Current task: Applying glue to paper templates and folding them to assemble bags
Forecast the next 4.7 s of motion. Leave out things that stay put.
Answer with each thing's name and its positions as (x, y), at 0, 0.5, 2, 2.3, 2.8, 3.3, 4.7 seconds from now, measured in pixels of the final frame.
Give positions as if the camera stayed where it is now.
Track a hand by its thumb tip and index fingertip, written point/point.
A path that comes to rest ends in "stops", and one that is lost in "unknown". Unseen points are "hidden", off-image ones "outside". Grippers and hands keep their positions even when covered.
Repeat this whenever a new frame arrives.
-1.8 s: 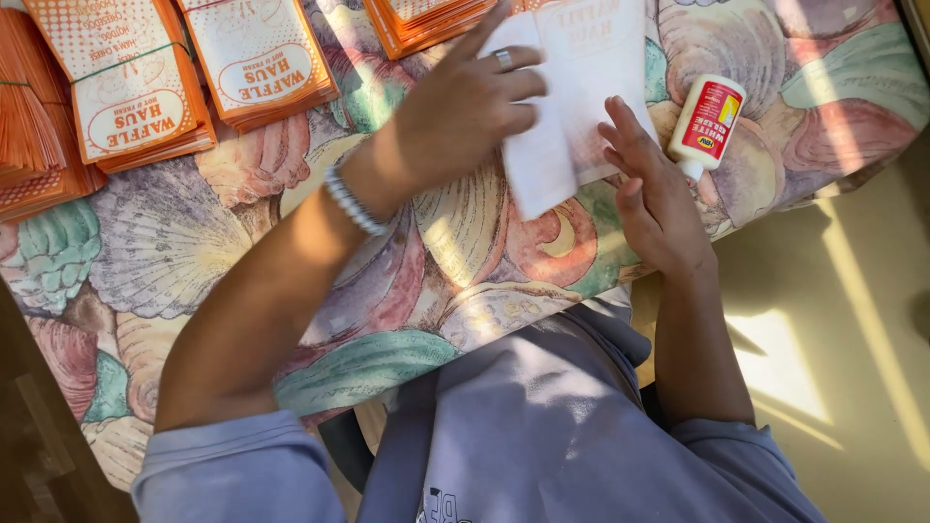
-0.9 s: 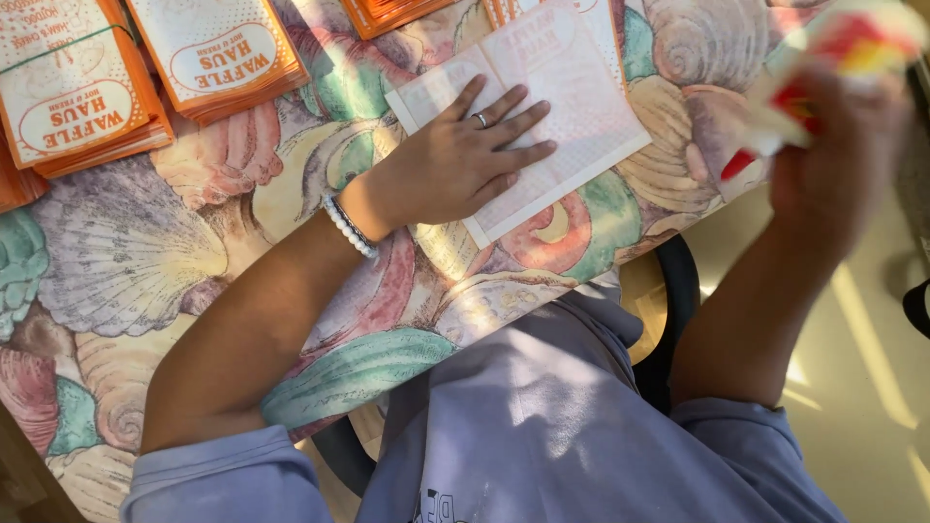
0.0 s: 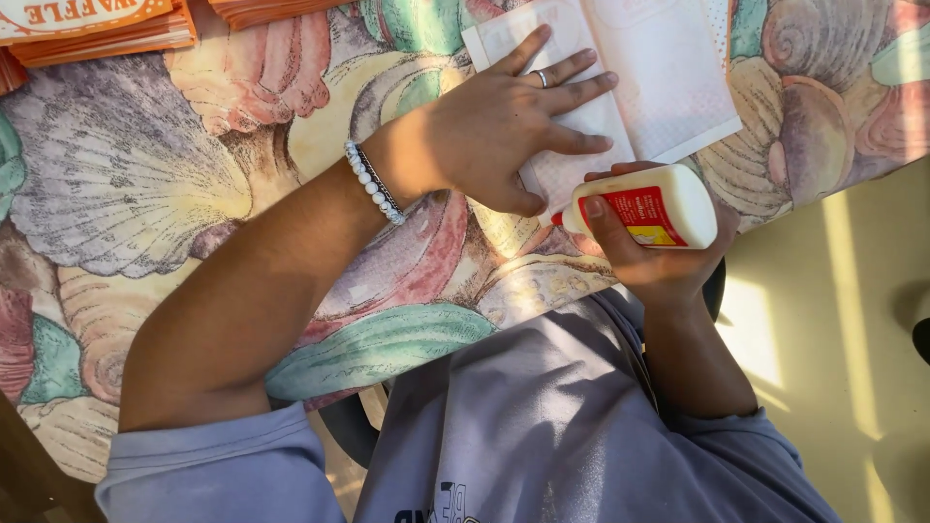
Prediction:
white glue bottle with red label: (642, 208) (672, 201) (661, 213) (746, 173) (747, 175) (731, 179) (703, 250)
orange and white paper bag template: (607, 84) (604, 87) (603, 96) (604, 95) (607, 99) (608, 100) (650, 115)
left hand: (536, 206)/(610, 143) (530, 204)/(608, 145) (531, 204)/(608, 144) (530, 204)/(609, 143) (533, 203)/(608, 142) (530, 201)/(609, 142) (611, 216)/(641, 165)
right hand: (590, 209)/(693, 188) (619, 194)/(732, 195) (629, 183)/(706, 181) (711, 147)/(791, 171) (718, 144)/(785, 157) (709, 145)/(755, 147) (670, 228)/(701, 218)

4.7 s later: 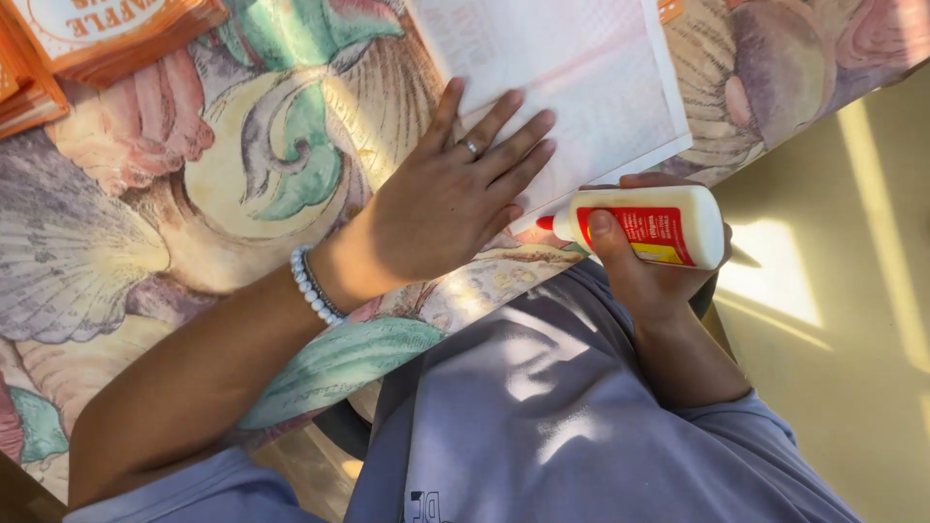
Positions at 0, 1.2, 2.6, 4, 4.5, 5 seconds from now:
white glue bottle with red label: (642, 227) (585, 245) (709, 187) (812, 133) (806, 44) (845, 46)
left hand: (531, 207)/(557, 144) (521, 219)/(549, 147) (521, 215)/(551, 146) (520, 212)/(551, 144) (518, 194)/(523, 168) (523, 227)/(546, 182)
right hand: (604, 207)/(636, 190) (614, 187)/(647, 179) (710, 153)/(746, 148) (815, 110)/(873, 123) (812, 21)/(880, 9) (616, 34)/outside

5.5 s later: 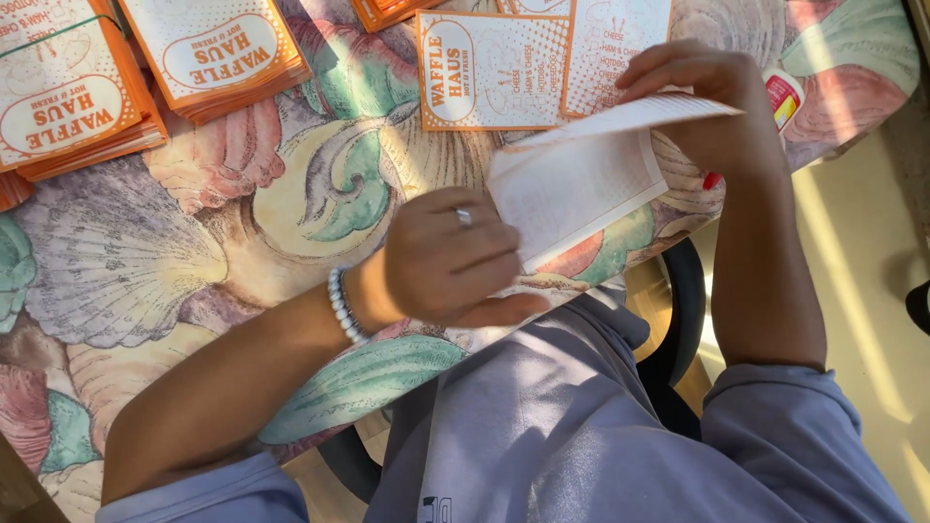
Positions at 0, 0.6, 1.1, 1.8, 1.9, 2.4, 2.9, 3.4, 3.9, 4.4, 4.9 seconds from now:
orange and white paper bag template: (589, 174) (559, 308) (548, 292) (555, 202) (554, 198) (548, 220) (554, 225) (553, 228) (536, 219) (545, 216) (566, 179)
left hand: (541, 275)/(511, 261) (539, 198)/(546, 238) (538, 251)/(550, 241) (523, 175)/(523, 151) (520, 170)/(524, 147) (516, 176)/(522, 162) (510, 174)/(521, 158) (506, 174)/(510, 165) (494, 167)/(496, 163) (526, 180)/(506, 161) (488, 137)/(483, 131)
right hand: (628, 107)/(624, 101) (625, 209)/(554, 226) (610, 229)/(603, 142) (576, 179)/(670, 68) (587, 181)/(701, 70) (598, 176)/(714, 70) (645, 150)/(823, 53) (636, 146)/(821, 43) (579, 171)/(690, 18) (582, 239)/(612, 94) (637, 163)/(755, 69)

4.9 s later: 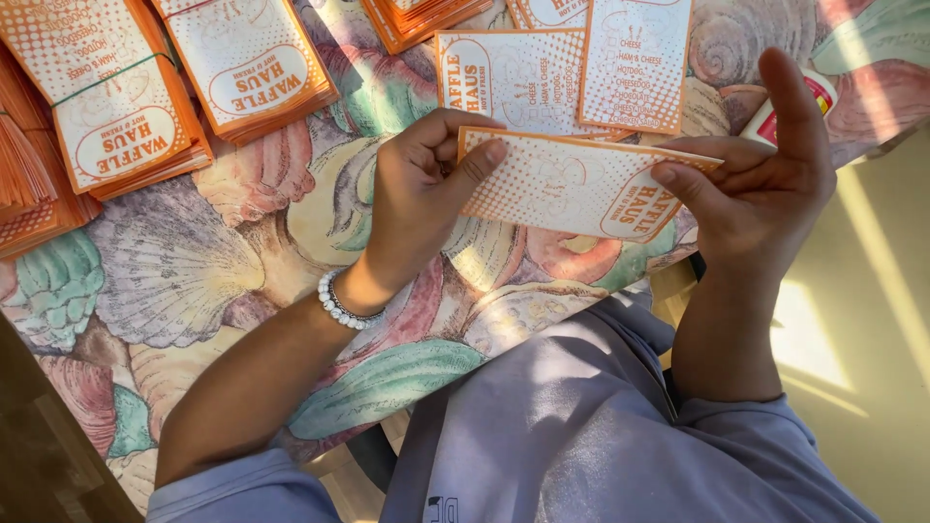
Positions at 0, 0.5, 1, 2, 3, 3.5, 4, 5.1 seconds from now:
orange and white paper bag template: (581, 185) (583, 183) (585, 184) (591, 220) (594, 226) (645, 240) (894, 8) (897, 33)
orange and white paper bag template: (635, 60) (635, 60) (635, 60) (635, 60) (635, 60) (635, 60) (635, 60) (652, 21)
orange and white paper bag template: (511, 80) (511, 80) (511, 80) (511, 80) (511, 80) (511, 80) (511, 80) (537, 84)
left hand: (502, 147)/(498, 141) (493, 139)/(491, 133) (494, 139)/(496, 135) (538, 258)/(565, 206) (517, 263)/(547, 212) (579, 349)/(606, 285) (572, 297)/(598, 263) (571, 142)/(563, 72)
right hand: (655, 166)/(775, 68) (674, 152)/(810, 61) (685, 146)/(816, 58) (600, 196)/(591, 197) (641, 201)/(620, 167) (647, 283)/(728, 222) outside (649, 94)/(729, 16)

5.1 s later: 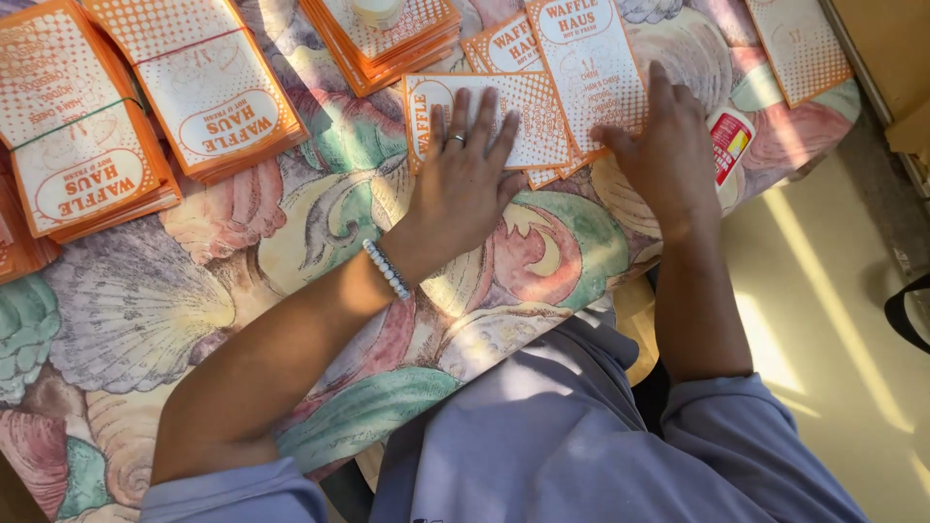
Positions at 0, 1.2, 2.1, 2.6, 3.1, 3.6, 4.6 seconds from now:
white glue bottle with red label: (728, 145) (728, 145) (717, 154) (640, 267) (620, 276) (643, 263) (614, 283)
orange and white paper bag template: (589, 70) (593, 145) (555, 198) (536, 194) (529, 190) (516, 203) (508, 203)
orange and white paper bag template: (494, 122) (533, 74) (533, 74) hidden hidden hidden hidden
left hand: (529, 173)/(517, 110) (550, 137)/(537, 148) (533, 271)/(569, 224) (515, 281)/(575, 215) (510, 280)/(566, 213) stops
right hand: (595, 129)/(657, 63) (561, 230)/(587, 166) (698, 160)/(710, 147) (598, 264)/(634, 243) (587, 272)/(663, 265) (618, 250)/(693, 267) (594, 266)/(666, 276)

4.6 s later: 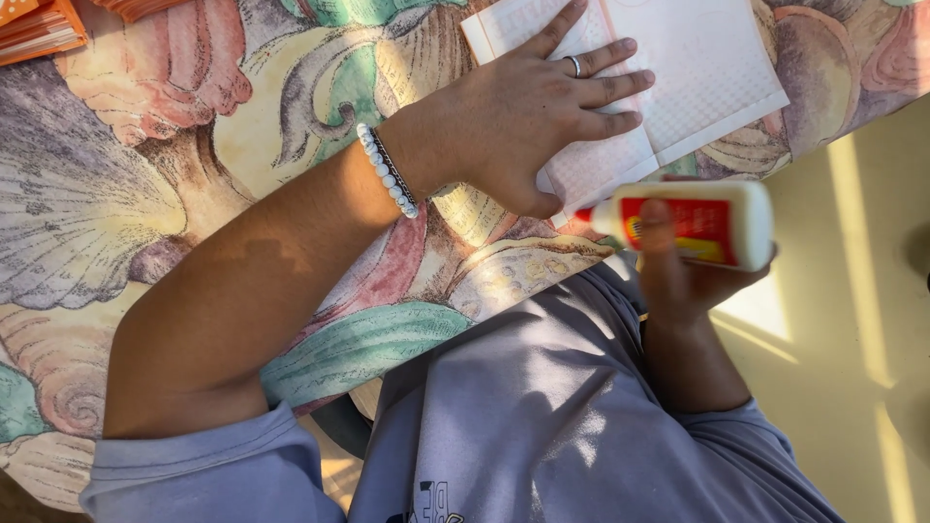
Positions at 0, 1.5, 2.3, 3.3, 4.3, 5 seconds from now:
white glue bottle with red label: (686, 224) (876, 164) (801, 200) (694, 216) (737, 201) (743, 202)
orange and white paper bag template: (628, 87) (604, 100) (632, 54) (603, 76) (600, 75) (608, 80)
left hand: (550, 212)/(639, 117) (578, 195)/(625, 125) (633, 161)/(676, 106) (550, 191)/(599, 145) stops
right hand: (658, 199)/(754, 221) (904, 142)/(883, 156) (759, 185)/(813, 177) (648, 189)/(733, 210) (692, 181)/(780, 217) (715, 168)/(764, 183)

